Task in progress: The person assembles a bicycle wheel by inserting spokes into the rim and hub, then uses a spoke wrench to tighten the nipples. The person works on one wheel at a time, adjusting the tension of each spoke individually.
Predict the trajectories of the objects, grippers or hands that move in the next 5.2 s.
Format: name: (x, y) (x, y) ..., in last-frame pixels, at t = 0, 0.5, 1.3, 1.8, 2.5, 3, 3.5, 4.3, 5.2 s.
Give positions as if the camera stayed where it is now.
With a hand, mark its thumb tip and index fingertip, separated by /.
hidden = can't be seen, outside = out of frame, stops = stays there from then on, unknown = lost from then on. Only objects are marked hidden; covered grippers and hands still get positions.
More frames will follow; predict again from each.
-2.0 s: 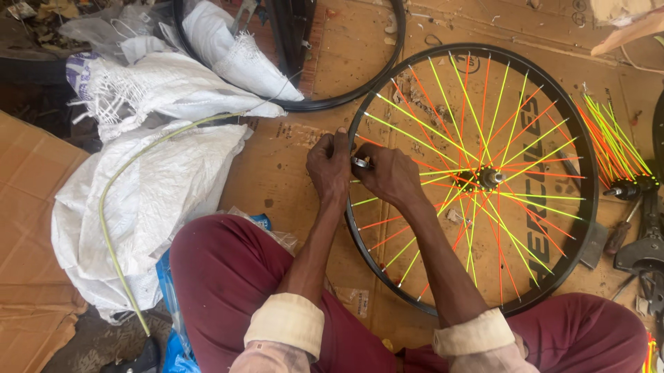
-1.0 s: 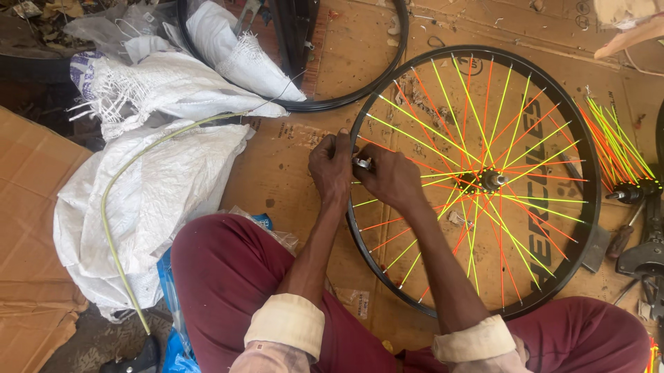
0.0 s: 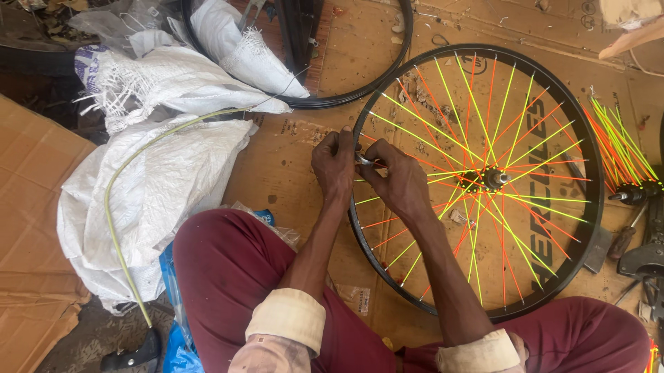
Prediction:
round silver spoke wrench: (365, 160) (375, 179) (366, 140) (371, 136) (371, 142) (369, 142) (369, 141) (367, 158) (365, 159)
left hand: (346, 129)/(350, 156) (347, 127)/(352, 152) (348, 124)/(355, 138) (351, 124)/(357, 136) (351, 126)/(353, 141) (345, 125)/(340, 159) (346, 126)/(341, 159) (347, 126)/(351, 152) (346, 126)/(353, 150)
right hand: (362, 167)/(375, 161) (375, 192)/(371, 170) (367, 148)/(381, 134) (367, 150)/(385, 131) (368, 147)/(380, 140) (362, 149)/(379, 139) (361, 151)/(375, 138) (362, 171)/(361, 146) (358, 166)/(365, 150)

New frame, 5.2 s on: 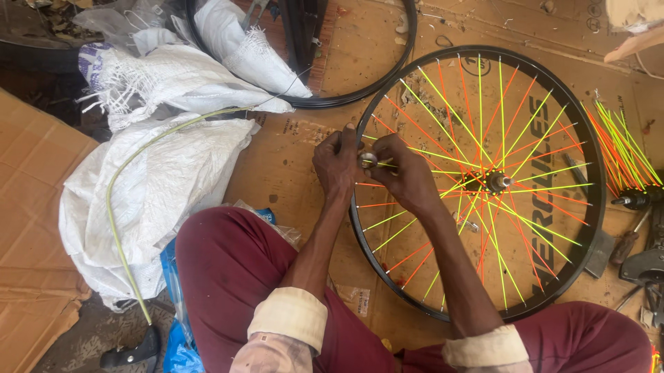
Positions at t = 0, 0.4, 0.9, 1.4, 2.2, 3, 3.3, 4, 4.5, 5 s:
round silver spoke wrench: (367, 160) (367, 159) (367, 158) (368, 161) (366, 158) (367, 161) (368, 159) (368, 163) (372, 154) (371, 178)
left hand: (349, 126)/(356, 150) (348, 126)/(356, 151) (349, 125)/(355, 153) (349, 124)/(355, 152) (349, 126)/(357, 152) (349, 125)/(357, 147) (350, 125)/(359, 149) (351, 121)/(361, 145) (354, 118)/(362, 148) (355, 115)/(368, 141)
right hand: (360, 166)/(368, 151) (364, 166)/(369, 154) (361, 167)/(367, 153) (364, 166)/(371, 153) (367, 169)/(371, 157) (365, 167)/(369, 155) (367, 170)/(369, 154) (364, 166)/(372, 156) (375, 153)/(389, 150) (369, 188)/(373, 167)

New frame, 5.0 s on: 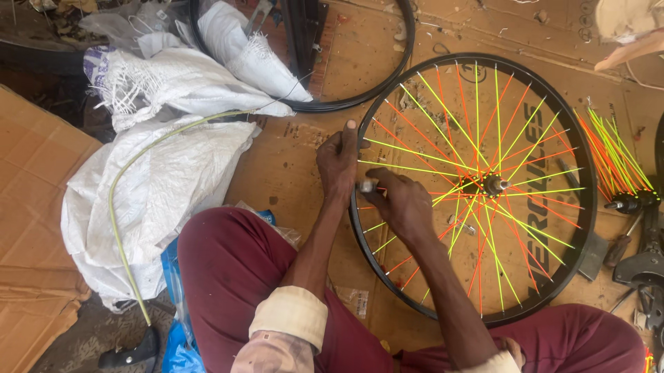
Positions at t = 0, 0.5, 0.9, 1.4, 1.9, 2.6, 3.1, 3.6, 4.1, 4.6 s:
round silver spoke wrench: (367, 185) (370, 140) (369, 141) (371, 144) (370, 143) (368, 145) (365, 145) (376, 149) (362, 165) (362, 164)
left hand: (351, 123)/(365, 148) (354, 127)/(363, 135) (355, 130)/(360, 134) (355, 131)/(359, 139) (355, 131)/(359, 144) (353, 131)/(355, 140) (348, 133)/(341, 166) (347, 132)/(339, 166) (350, 131)/(342, 164) (351, 131)/(351, 158)
right hand: (366, 195)/(369, 175) (369, 146)/(386, 133) (369, 148)/(380, 141) (373, 142)/(380, 141) (367, 149)/(381, 141) (363, 150)/(381, 143) (360, 151)/(368, 142) (366, 159)/(378, 145) (360, 176)/(359, 160) (367, 176)/(371, 167)

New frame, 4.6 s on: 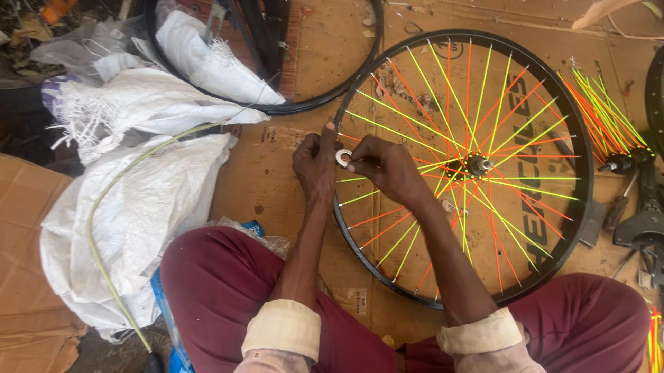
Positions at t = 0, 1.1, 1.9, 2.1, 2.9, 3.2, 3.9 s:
round silver spoke wrench: (344, 157) (347, 159) (348, 159) (348, 156) (351, 172) (350, 142) (350, 145)
left hand: (329, 125)/(334, 153) (327, 125)/(337, 150) (328, 123)/(337, 149) (329, 124)/(338, 152) (330, 121)/(340, 144) (330, 122)/(343, 133) (328, 127)/(333, 144)
right hand: (351, 169)/(355, 159) (344, 168)/(351, 156) (343, 166)/(350, 154) (344, 170)/(356, 155) (347, 171)/(355, 162) (353, 145)/(359, 135) (351, 148)/(363, 141)

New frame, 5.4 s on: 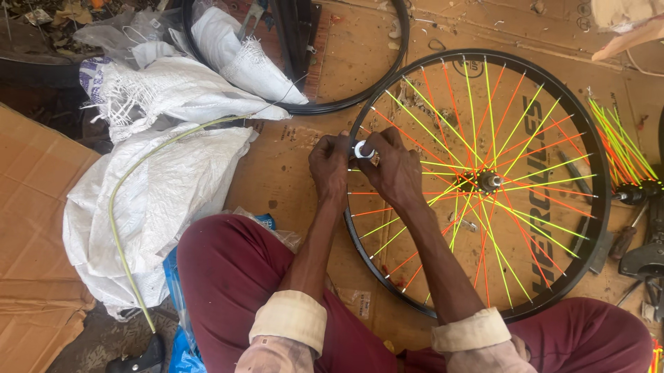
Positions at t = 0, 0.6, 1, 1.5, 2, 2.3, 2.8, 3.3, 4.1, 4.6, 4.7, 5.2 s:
round silver spoke wrench: (363, 150) (374, 157) (371, 169) (359, 172) (361, 170) (359, 170) (361, 172) (359, 173) (366, 193) (364, 143) stops
left hand: (344, 133)/(349, 149) (332, 129)/(346, 164) (322, 126)/(346, 163) (324, 125)/(341, 165) (328, 126)/(347, 157) (329, 127)/(342, 159) (330, 126)/(348, 156) (341, 130)/(353, 150) (345, 131)/(356, 146) (349, 127)/(360, 135) (343, 127)/(356, 139) (338, 128)/(352, 143)
right hand: (360, 161)/(370, 154) (358, 160)/(369, 153) (369, 181)/(375, 158) (355, 176)/(367, 165) (357, 178)/(365, 162) (357, 181)/(358, 160) (358, 178)/(364, 161) (357, 177)/(366, 166) (366, 201)/(364, 181) (359, 155)/(372, 143) (362, 146)/(375, 139) (362, 153)/(377, 140)

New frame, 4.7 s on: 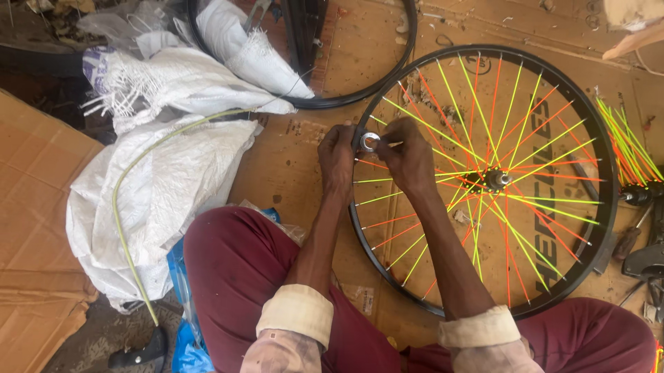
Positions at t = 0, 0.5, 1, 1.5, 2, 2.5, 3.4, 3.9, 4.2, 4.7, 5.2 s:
round silver spoke wrench: (369, 142) (370, 144) (370, 143) (378, 137) (382, 136) (378, 134) (374, 140) (379, 160) (372, 153) (372, 159) (368, 159)
left hand: (348, 122)/(360, 135) (342, 124)/(356, 139) (340, 123)/(350, 147) (358, 124)/(364, 137) (369, 124)/(370, 130) (360, 123)/(368, 131) (349, 121)/(351, 156) (355, 120)/(348, 155) (355, 121)/(351, 154) (354, 121)/(352, 153) (351, 124)/(349, 154)
right hand: (367, 142)/(380, 135) (366, 149)/(381, 136) (359, 152)/(380, 139) (368, 149)/(392, 132) (373, 149)/(385, 136) (370, 141)/(385, 136) (380, 129)/(389, 134) (378, 169)/(378, 156) (372, 168)/(370, 152) (363, 166)/(371, 155) (364, 165)/(368, 147)

